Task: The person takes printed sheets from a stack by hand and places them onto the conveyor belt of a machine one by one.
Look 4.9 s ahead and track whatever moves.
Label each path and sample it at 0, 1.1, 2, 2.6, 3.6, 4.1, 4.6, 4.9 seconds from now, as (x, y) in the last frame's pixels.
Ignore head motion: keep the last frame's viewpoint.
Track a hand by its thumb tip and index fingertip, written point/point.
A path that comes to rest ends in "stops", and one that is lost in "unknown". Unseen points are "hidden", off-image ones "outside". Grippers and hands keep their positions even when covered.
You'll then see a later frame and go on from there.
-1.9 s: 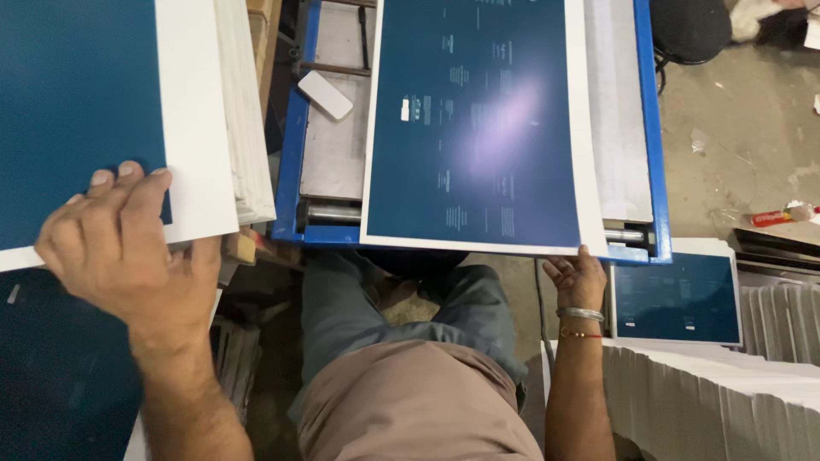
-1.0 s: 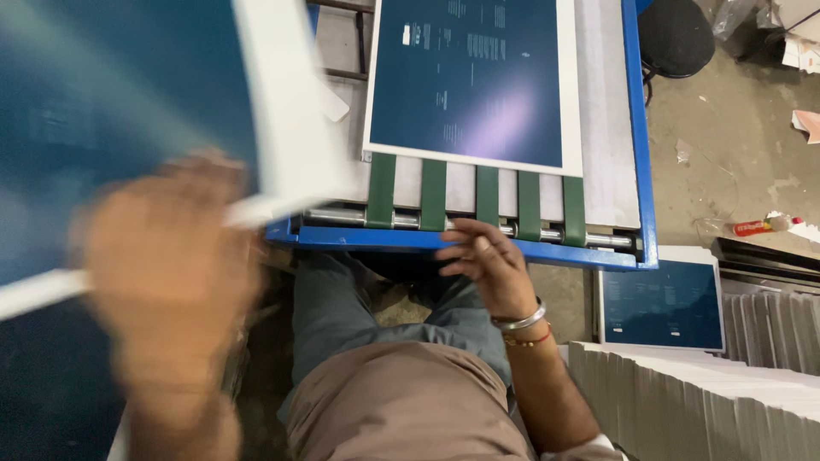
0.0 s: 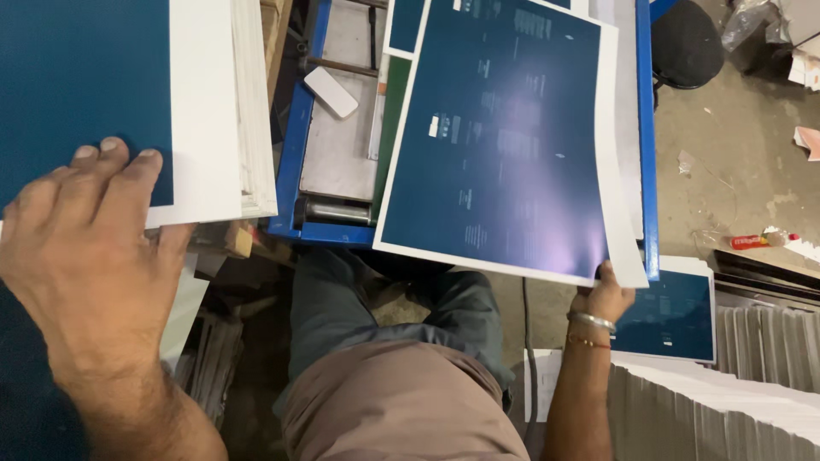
teal printed sheet: (506, 134) (484, 128) (540, 69) (540, 69) (540, 69) hidden hidden hidden
teal printed sheet: (96, 96) (106, 92) outside (320, 151) (497, 170) (508, 133) (534, 81) (534, 81)
teal printed sheet: hidden hidden (122, 92) (122, 92) (104, 72) (96, 72) (103, 64) (100, 56)
left hand: (182, 216)/(135, 177) (197, 205)/(143, 168) (100, 162)/(81, 117) (375, 300)/(352, 237) (215, 204)/(163, 154) (206, 213)/(164, 166) (193, 233)/(154, 163) (152, 195)/(109, 155)
right hand: (606, 262)/(613, 254) (582, 254)/(580, 248) (514, 250)/(502, 239) (537, 222)/(543, 203) (581, 324)/(593, 315) (585, 261)/(592, 254) (572, 267)/(560, 262) (540, 274)/(528, 270)

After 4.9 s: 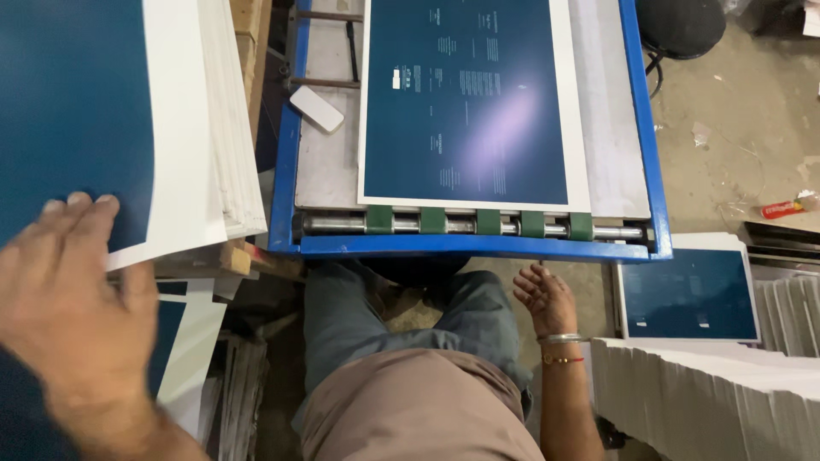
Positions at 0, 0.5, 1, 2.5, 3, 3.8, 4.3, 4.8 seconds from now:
teal printed sheet: (83, 115) (148, 149) (303, 185) (437, 141) (435, 30) stops
teal printed sheet: hidden hidden (29, 180) (26, 120) (16, 97) outside outside outside
left hand: (140, 238)/(97, 206) (233, 225)/(234, 192) (321, 324)/(279, 271) (188, 232)/(120, 205) (176, 233)/(119, 202) (172, 240)/(116, 205) (185, 231)/(126, 203) (182, 244)/(129, 205)
right hand: (547, 270)/(535, 267) (472, 264)/(451, 249) (538, 218)/(546, 199) (578, 258)/(581, 251) (542, 275)/(534, 273) (494, 288)/(484, 284) (487, 290)/(476, 286) (463, 276)/(453, 271)

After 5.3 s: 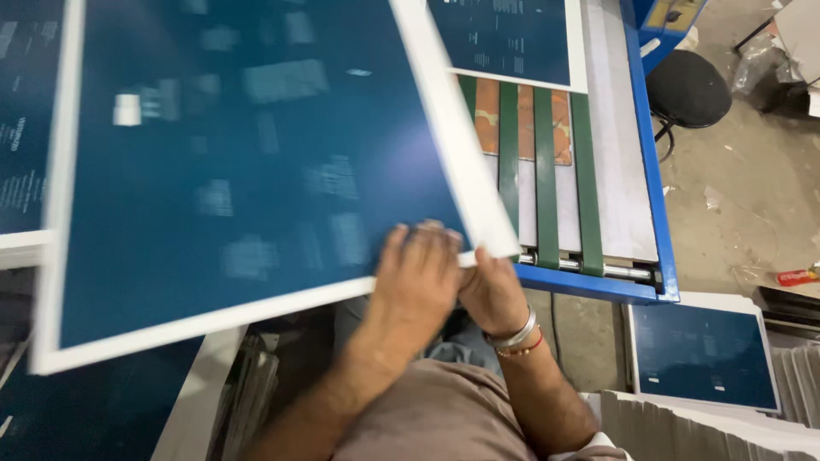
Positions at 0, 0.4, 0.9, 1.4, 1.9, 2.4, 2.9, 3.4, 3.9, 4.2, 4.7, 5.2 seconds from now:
teal printed sheet: (256, 154) (469, 127) (495, 89) (501, 44) (501, 44) (501, 44) (501, 44) (501, 44) hidden hidden hidden hidden
teal printed sheet: (26, 115) (26, 115) (173, 83) (183, 82) (198, 96) (187, 193) (89, 170) (187, 112) (171, 101) (169, 98) (159, 95) (273, 140)
teal printed sheet: hidden hidden hidden hidden hidden (459, 243) (407, 178) (488, 123) (488, 97) (486, 47) stops
left hand: (451, 267)/(451, 230) (353, 269)/(327, 218) (231, 196)/(228, 191) (235, 216)/(225, 191) (293, 201)/(284, 186) (415, 264)/(407, 231) (104, 269)/(93, 240) (244, 202)/(221, 181) (251, 209)/(225, 183) (254, 208)/(225, 185) (245, 198)/(219, 184) (433, 264)/(434, 222)
right hand: (478, 246)/(461, 225) (585, 260)/(599, 248) (598, 237)/(612, 237) (560, 219)/(548, 215) (491, 241)/(471, 230) (443, 256)/(417, 244) (578, 225)/(573, 212) (597, 298)/(604, 293) (573, 236)/(573, 231) (539, 262)/(526, 260) (499, 246)/(485, 241) (465, 232)/(454, 220)

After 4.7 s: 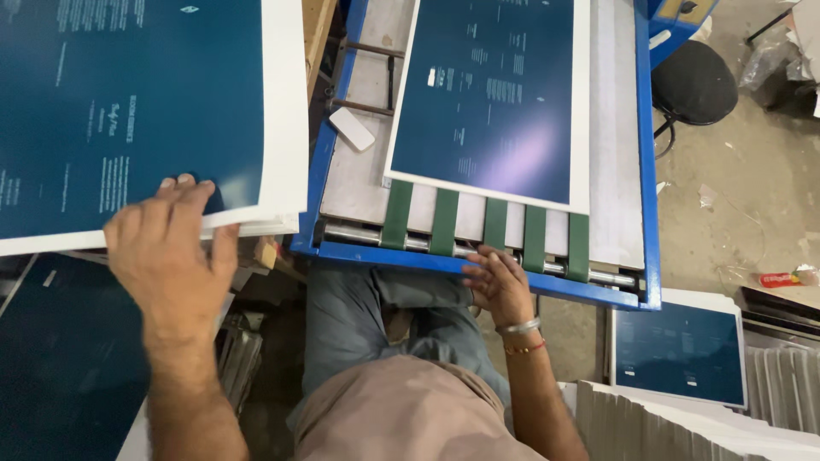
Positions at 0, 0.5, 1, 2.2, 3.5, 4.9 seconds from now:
teal printed sheet: (135, 109) (270, 159) (474, 135) (486, 147) (545, 53) (545, 53)
teal printed sheet: hidden (3, 145) (3, 145) (144, 115) (160, 209) (484, 138)
teal printed sheet: hidden hidden hidden hidden outside (163, 98)
left hand: (231, 212)/(203, 197) (426, 287)/(428, 244) (258, 211)/(222, 165) (229, 212)/(216, 201) (430, 294)/(418, 241) (223, 197)/(201, 182)
right hand: (496, 257)/(481, 250) (460, 249)/(450, 235) (587, 243)/(596, 236) (581, 256)/(589, 250) (500, 212)/(486, 210) (596, 293)/(603, 287)

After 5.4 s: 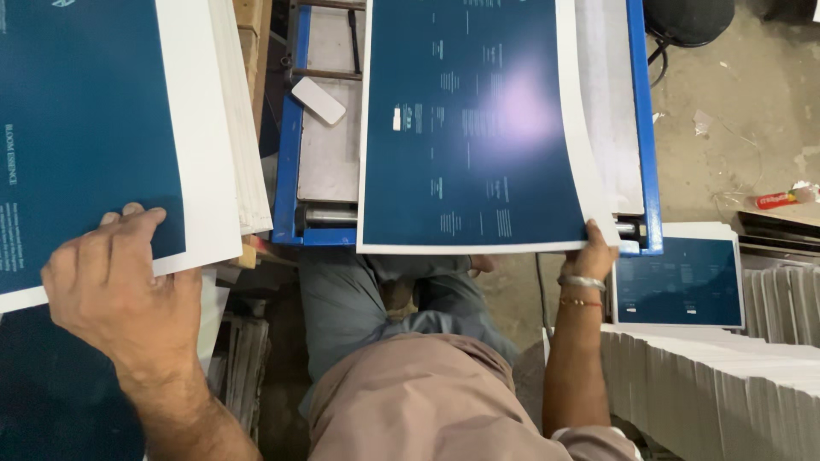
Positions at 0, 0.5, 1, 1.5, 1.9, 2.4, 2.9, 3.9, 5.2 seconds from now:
teal printed sheet: (474, 113) (480, 76) (489, 75) (489, 75) (489, 75) hidden hidden hidden hidden
teal printed sheet: (96, 134) (97, 133) (88, 141) (170, 197) (357, 185) (475, 142) (472, 149) (402, 127) (402, 127)
teal printed sheet: hidden hidden hidden hidden (57, 152) (64, 146) (87, 130) outside (445, 163)
left hand: (183, 239)/(151, 226) (186, 239)/(148, 229) (173, 249)/(142, 233) (398, 256)/(392, 214) (342, 336)/(308, 278) (170, 253)/(121, 226) (152, 256)/(115, 225) (181, 278)/(140, 239) (190, 242)/(171, 215)
right hand: (590, 221)/(597, 213) (550, 181)/(544, 178) (523, 195)/(512, 192) (451, 261)/(420, 232) (554, 209)/(561, 189) (591, 252)/(598, 248) (578, 274)/(587, 267) (528, 243)/(514, 238) (596, 223)/(602, 217)

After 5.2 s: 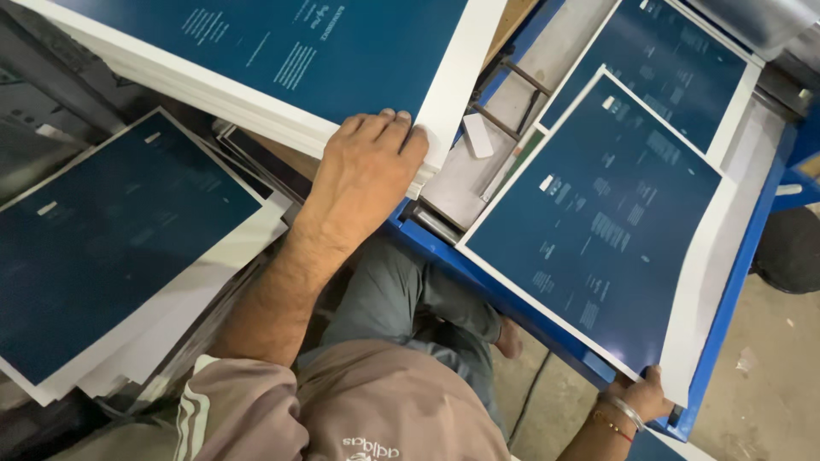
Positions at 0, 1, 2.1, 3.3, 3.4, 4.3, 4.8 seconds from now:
teal printed sheet: (596, 224) (699, 196) outside stops
teal printed sheet: (295, 45) (385, 33) (381, 27) (608, 184) (636, 190) (635, 202) (632, 182)
teal printed sheet: hidden hidden hidden (376, 28) (376, 28) (364, 31) (311, 39)
left hand: (407, 155)/(413, 128) (425, 143)/(408, 120) (403, 154)/(393, 110) (434, 160)/(430, 102) (422, 156)/(417, 105) (405, 150)/(400, 117) (393, 165)/(397, 119)
right hand: (656, 364)/(662, 363) (640, 371)/(651, 370) (573, 340)/(563, 331) (652, 340)/(669, 334) (658, 352)/(670, 349) (642, 366)/(653, 361) (622, 347)/(611, 337)

